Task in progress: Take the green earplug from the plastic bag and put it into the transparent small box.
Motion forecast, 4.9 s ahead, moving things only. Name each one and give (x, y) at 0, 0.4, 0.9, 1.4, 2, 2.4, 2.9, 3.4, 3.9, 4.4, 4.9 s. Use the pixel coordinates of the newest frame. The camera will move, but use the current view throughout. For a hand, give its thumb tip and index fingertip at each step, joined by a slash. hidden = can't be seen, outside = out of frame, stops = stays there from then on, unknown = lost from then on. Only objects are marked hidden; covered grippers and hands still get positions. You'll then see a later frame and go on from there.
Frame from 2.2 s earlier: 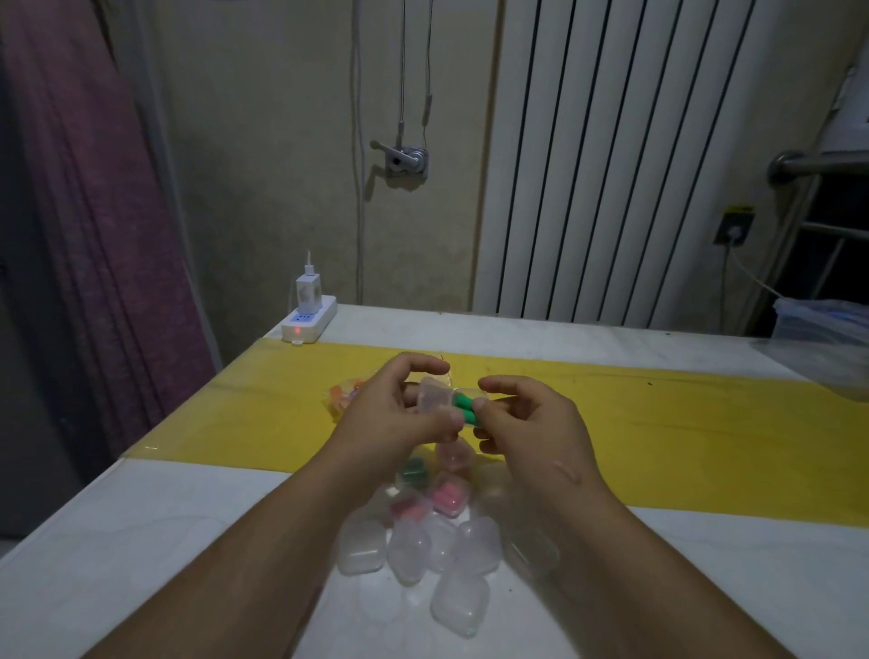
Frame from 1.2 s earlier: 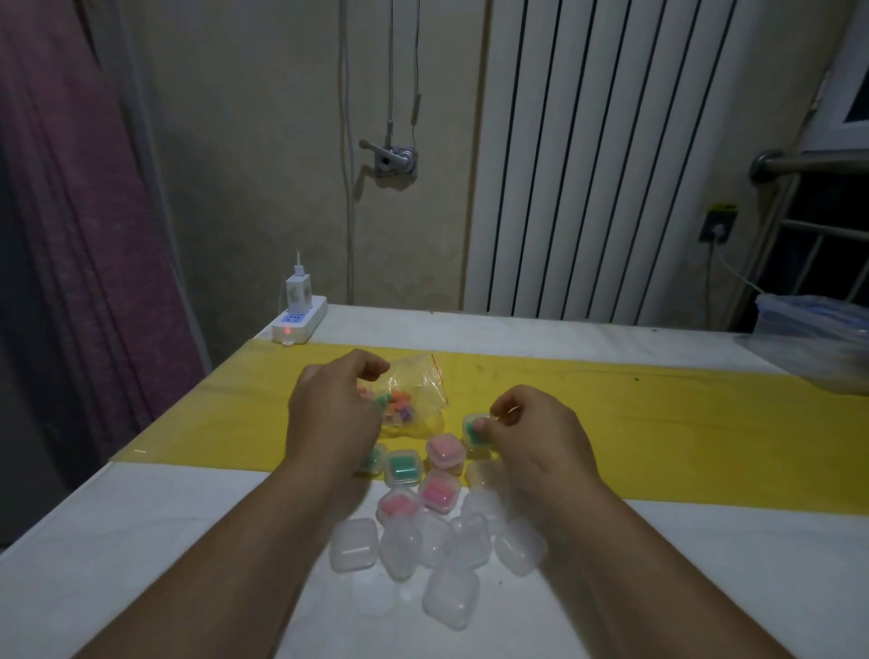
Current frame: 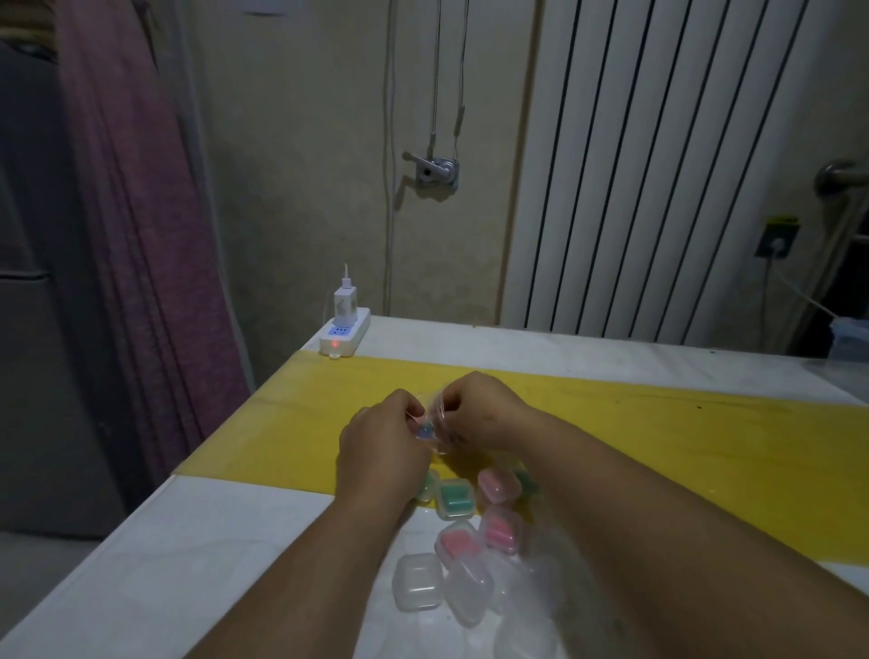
clear plastic bag of earplugs: (429, 423) (427, 424) (428, 424) (426, 424) (430, 421) (426, 422) (425, 423) (424, 425) (430, 421) (448, 419) (466, 428)
pair of green earplugs: hidden hidden hidden hidden hidden hidden hidden hidden (440, 415) (486, 401) (522, 447)
left hand: (412, 430)/(420, 410) (409, 430)/(418, 410) (403, 426)/(414, 407) (403, 425)/(412, 407) (403, 425)/(412, 405) (399, 429)/(415, 409) (401, 426)/(412, 407) (399, 425)/(410, 407) (400, 423)/(410, 406) (401, 428)/(415, 412) (511, 440)/(540, 422)
right hand: (454, 422)/(442, 431) (434, 435)/(444, 441) (450, 428)/(430, 416) (446, 435)/(436, 432) (447, 432)/(435, 422) (437, 435)/(434, 428) (442, 434)/(426, 420) (438, 437)/(425, 432) (453, 423)/(439, 415) (491, 401)/(490, 406) (526, 441)/(527, 435)

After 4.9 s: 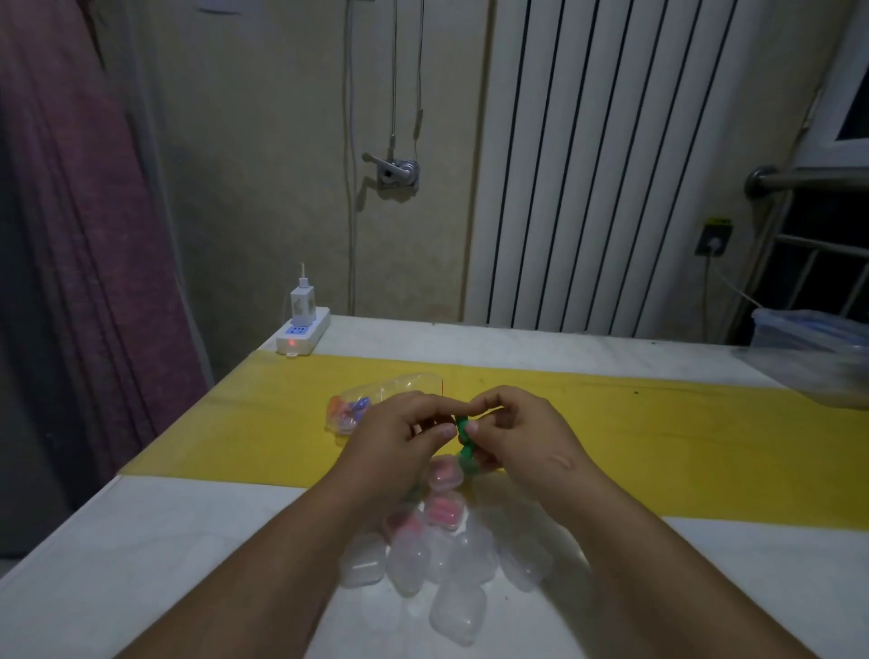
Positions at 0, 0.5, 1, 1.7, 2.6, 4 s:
pair of green earplugs: (463, 431) (457, 425) (460, 429) (468, 437) (479, 439) (465, 451)
small transparent box: (407, 563) (407, 563) (407, 563) (407, 563) (442, 432) (444, 416)
left hand: (452, 424)/(476, 405) (445, 414)/(437, 413) (454, 426)/(448, 425) (440, 543)/(450, 514) (431, 454)/(446, 431) (445, 434)/(446, 405)
right hand: (466, 425)/(467, 420) (471, 438)/(477, 424) (467, 426)/(459, 411) (465, 434)/(475, 431) (470, 436)/(473, 436) (459, 427)/(448, 439)

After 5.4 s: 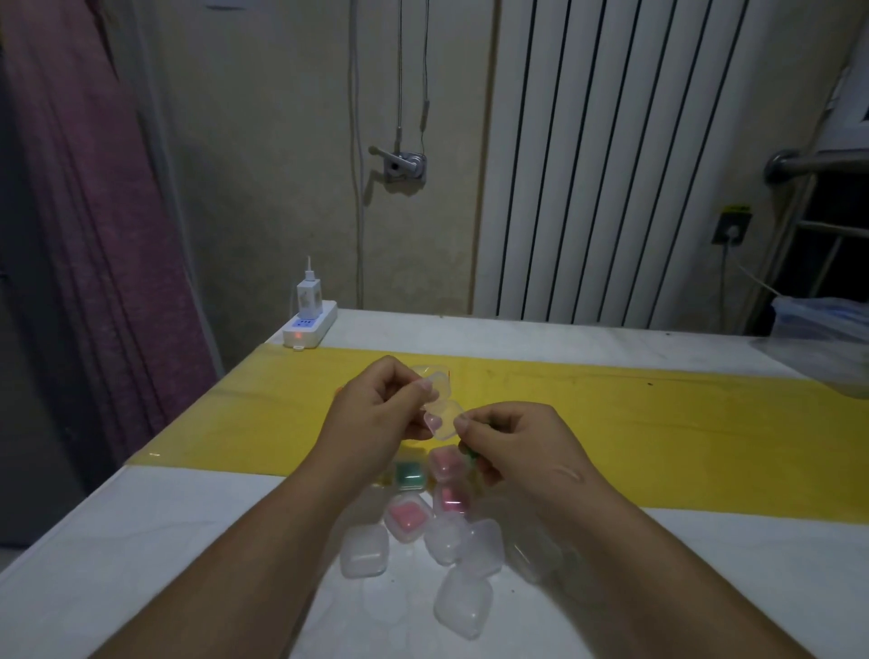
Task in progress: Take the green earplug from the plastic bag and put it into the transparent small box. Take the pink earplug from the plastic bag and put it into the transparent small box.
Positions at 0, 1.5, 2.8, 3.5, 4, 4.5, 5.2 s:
clear plastic bag of earplugs: (397, 386) (397, 386) (397, 386) (388, 398) (385, 398) (374, 402) (395, 401)
pair of green earplugs: (467, 447) (453, 409) (473, 403) (438, 448) stops
small transparent box: (439, 405) (436, 406) (473, 403) (438, 448) stops
left hand: (423, 385)/(423, 396) (456, 431)/(453, 392) (382, 385)/(405, 363) (348, 405)/(370, 363) (364, 411)/(370, 379) (360, 408)/(369, 383) (361, 405)/(370, 389)
right hand: (457, 418)/(452, 439) (462, 407)/(463, 405) (476, 386)/(478, 389) (445, 387)/(426, 388) (414, 412)/(416, 403) (386, 403)/(389, 404) (420, 376)/(434, 380)

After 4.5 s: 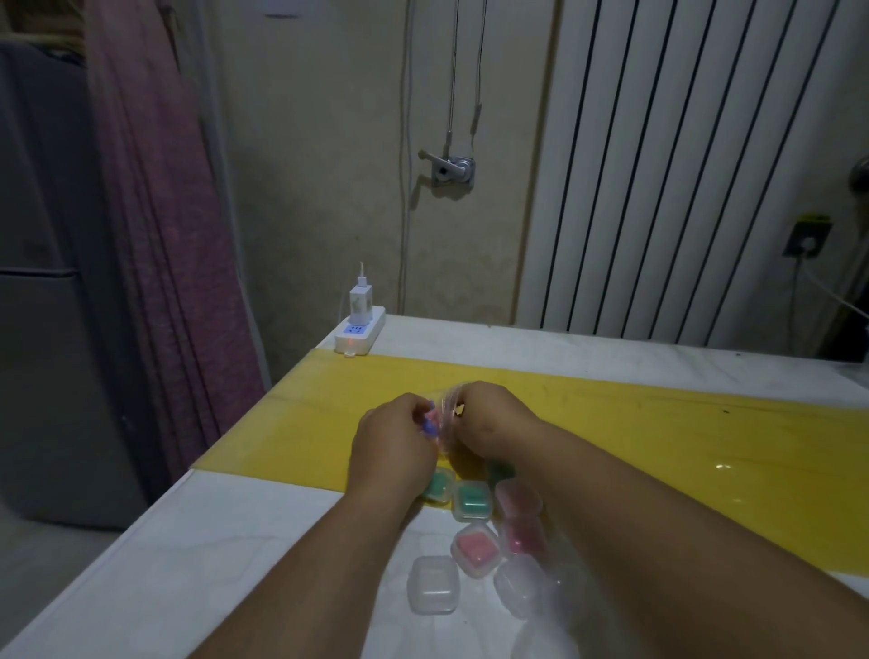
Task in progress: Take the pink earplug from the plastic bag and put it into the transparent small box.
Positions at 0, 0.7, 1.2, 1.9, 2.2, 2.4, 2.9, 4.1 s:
clear plastic bag of earplugs: (440, 421) (466, 424) (493, 439) stops
pair of pink earplugs: hidden (491, 401) (578, 423) (540, 428) (544, 444) (546, 451) (550, 451) (564, 458)
small transparent box: (433, 584) (433, 584) (433, 584) (433, 584) (433, 584) (433, 584) (433, 584) (536, 437)
left hand: (417, 423)/(427, 397) (419, 421)/(428, 404) (460, 409)/(471, 386) (532, 433)/(526, 427) (528, 447)/(526, 429) (534, 451)/(537, 438) (490, 554)/(460, 507) (522, 455)/(538, 409)
right hand: (444, 420)/(445, 420) (483, 394)/(498, 400) (578, 428)/(589, 435) (563, 444)/(574, 438) (546, 450)/(558, 417) (544, 456)/(549, 417) (549, 453)/(546, 437) (583, 451)/(555, 443)

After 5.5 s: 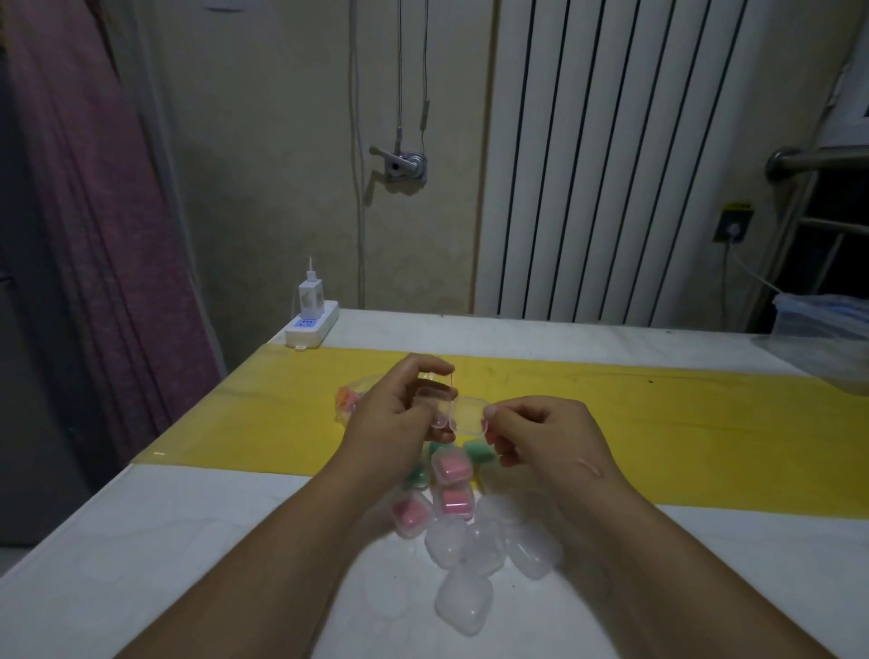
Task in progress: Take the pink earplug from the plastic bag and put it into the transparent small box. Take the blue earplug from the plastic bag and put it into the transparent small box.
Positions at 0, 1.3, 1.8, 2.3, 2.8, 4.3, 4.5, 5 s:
pair of pink earplugs: (489, 429) (468, 411) (475, 413) (482, 408) (470, 414) hidden hidden hidden
small transparent box: (451, 413) (448, 412) (455, 416) (463, 409) (470, 414) hidden hidden hidden
left hand: (430, 411)/(455, 378) (466, 433)/(465, 393) (466, 436)/(469, 394) (422, 387)/(443, 384) (462, 411)/(468, 386) (344, 404)/(349, 364) (348, 405)/(351, 367) (346, 407)/(354, 378)
right hand: (488, 409)/(483, 431) (476, 402)/(470, 399) (475, 405)/(485, 393) (483, 398)/(491, 393) (485, 400)/(478, 397) (422, 397)/(409, 392) (411, 403)/(392, 389) (389, 403)/(380, 406)

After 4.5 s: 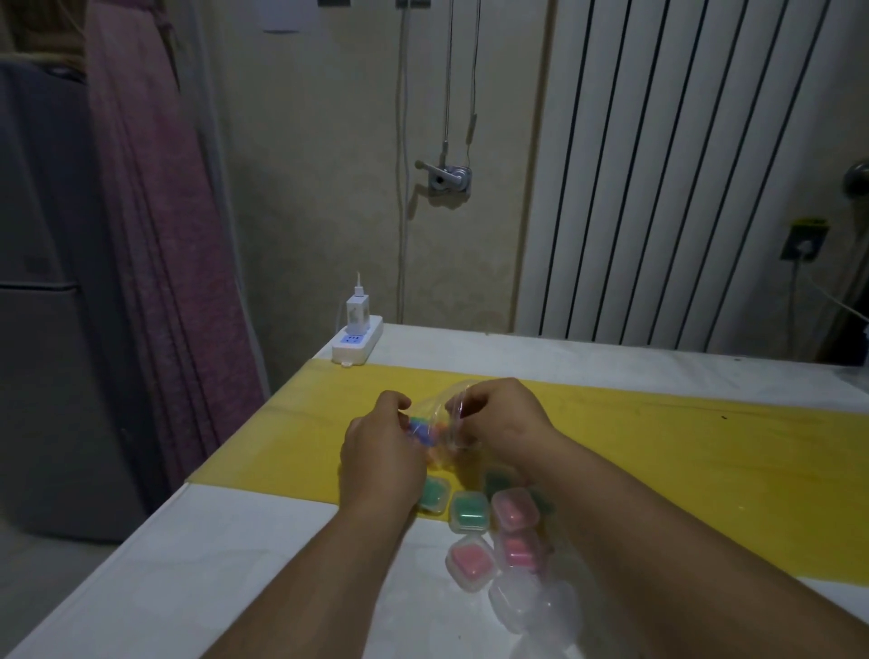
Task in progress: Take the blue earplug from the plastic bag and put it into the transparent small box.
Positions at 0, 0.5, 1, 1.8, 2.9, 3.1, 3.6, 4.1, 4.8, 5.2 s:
pair of blue earplugs: (421, 432) (421, 432) (421, 432) (419, 429) (451, 408) (492, 417) (554, 446) (543, 453) (540, 447) (551, 448)
left hand: (400, 432)/(403, 392) (398, 434)/(406, 404) (404, 430)/(407, 403) (394, 430)/(402, 399) (395, 438)/(403, 404) (396, 439)/(406, 403) (531, 448)/(542, 423) (521, 460)/(527, 450) (525, 455)/(527, 445) (533, 509)/(543, 505)
right hand: (464, 433)/(446, 418) (441, 431)/(432, 434) (425, 431)/(428, 440) (437, 431)/(425, 432) (460, 418)/(454, 417) (491, 407)/(495, 399) (562, 438)/(555, 430) (554, 441)/(556, 439) (549, 441)/(551, 439) (558, 449)/(560, 444)

